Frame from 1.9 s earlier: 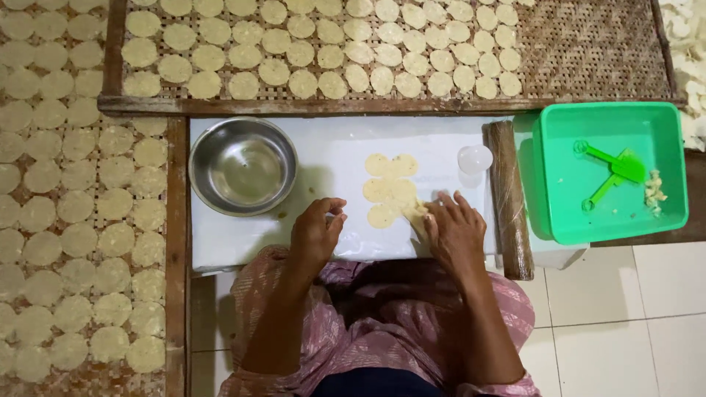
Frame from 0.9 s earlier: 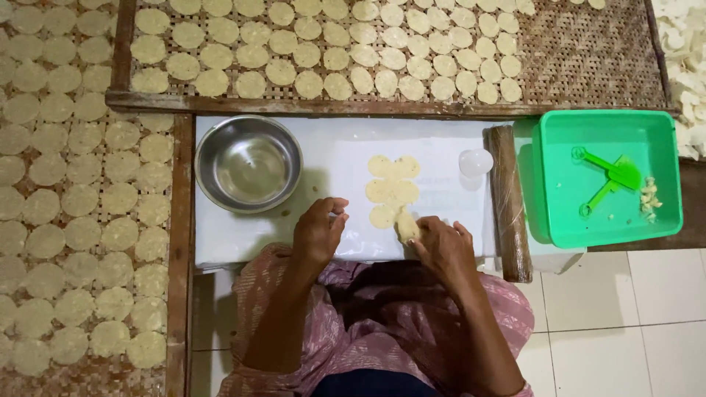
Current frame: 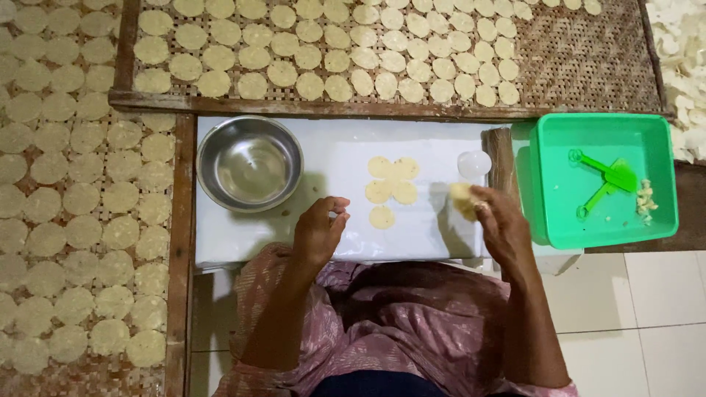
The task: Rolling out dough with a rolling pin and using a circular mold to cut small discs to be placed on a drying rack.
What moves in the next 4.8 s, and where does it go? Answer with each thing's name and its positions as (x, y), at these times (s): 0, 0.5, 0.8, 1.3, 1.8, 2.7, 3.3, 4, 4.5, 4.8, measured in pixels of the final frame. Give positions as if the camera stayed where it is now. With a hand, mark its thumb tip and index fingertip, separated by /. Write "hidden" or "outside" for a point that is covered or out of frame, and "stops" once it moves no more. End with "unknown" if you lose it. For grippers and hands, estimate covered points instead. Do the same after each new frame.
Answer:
small dough scrap: hidden hidden hidden hidden hidden hidden hidden hidden (410, 166) (459, 168)
left hand: (345, 217)/(347, 205) (359, 164)/(363, 154) (360, 161)/(366, 150) (358, 158)/(365, 147) (357, 155)/(364, 143) (357, 154)/(363, 143) (358, 152)/(363, 142) (360, 156)/(366, 146) stops
right hand: (478, 207)/(471, 191) (450, 204)/(448, 185) (413, 222)/(403, 218) (424, 201)/(416, 198) (436, 184)/(431, 168) (412, 185)/(392, 178) (412, 189)/(394, 181) (398, 183)/(407, 176) (419, 166)/(418, 157) (470, 166)/(468, 148)

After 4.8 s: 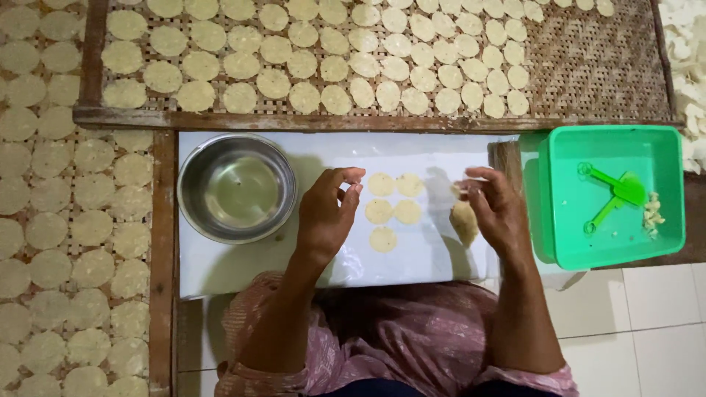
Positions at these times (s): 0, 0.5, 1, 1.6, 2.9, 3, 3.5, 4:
thin round dough disc: (383, 239) (383, 239) (383, 239) (377, 239) (405, 226) (410, 221) (419, 217) (422, 212)
left hand: (355, 185)/(361, 171) (356, 187)/(362, 174) (357, 185)/(361, 172) (356, 186)/(361, 171) (390, 191)/(402, 185) (389, 192)/(405, 191) (394, 189)/(410, 189) (397, 194)/(410, 188)
right hand: (471, 191)/(469, 171) (475, 216)/(472, 210) (481, 220)/(477, 202) (380, 250)/(384, 232) (421, 223)/(417, 204) (428, 217)/(423, 201) (447, 212)/(439, 194) (436, 210)/(439, 182)

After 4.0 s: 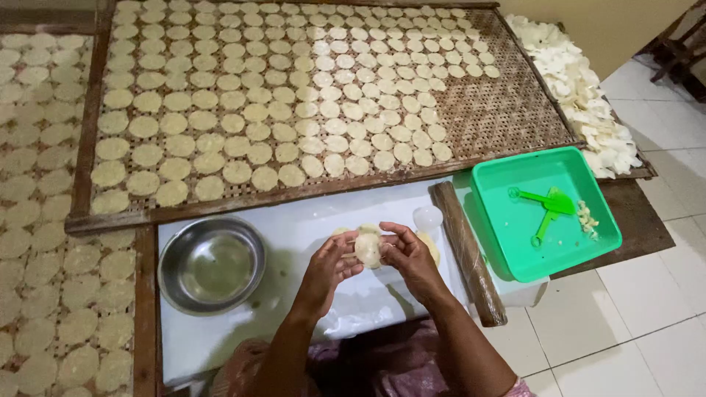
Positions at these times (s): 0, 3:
left hand: (345, 240)/(358, 235) (288, 281)/(281, 241)
right hand: (384, 248)/(382, 225) (460, 107)/(461, 91)

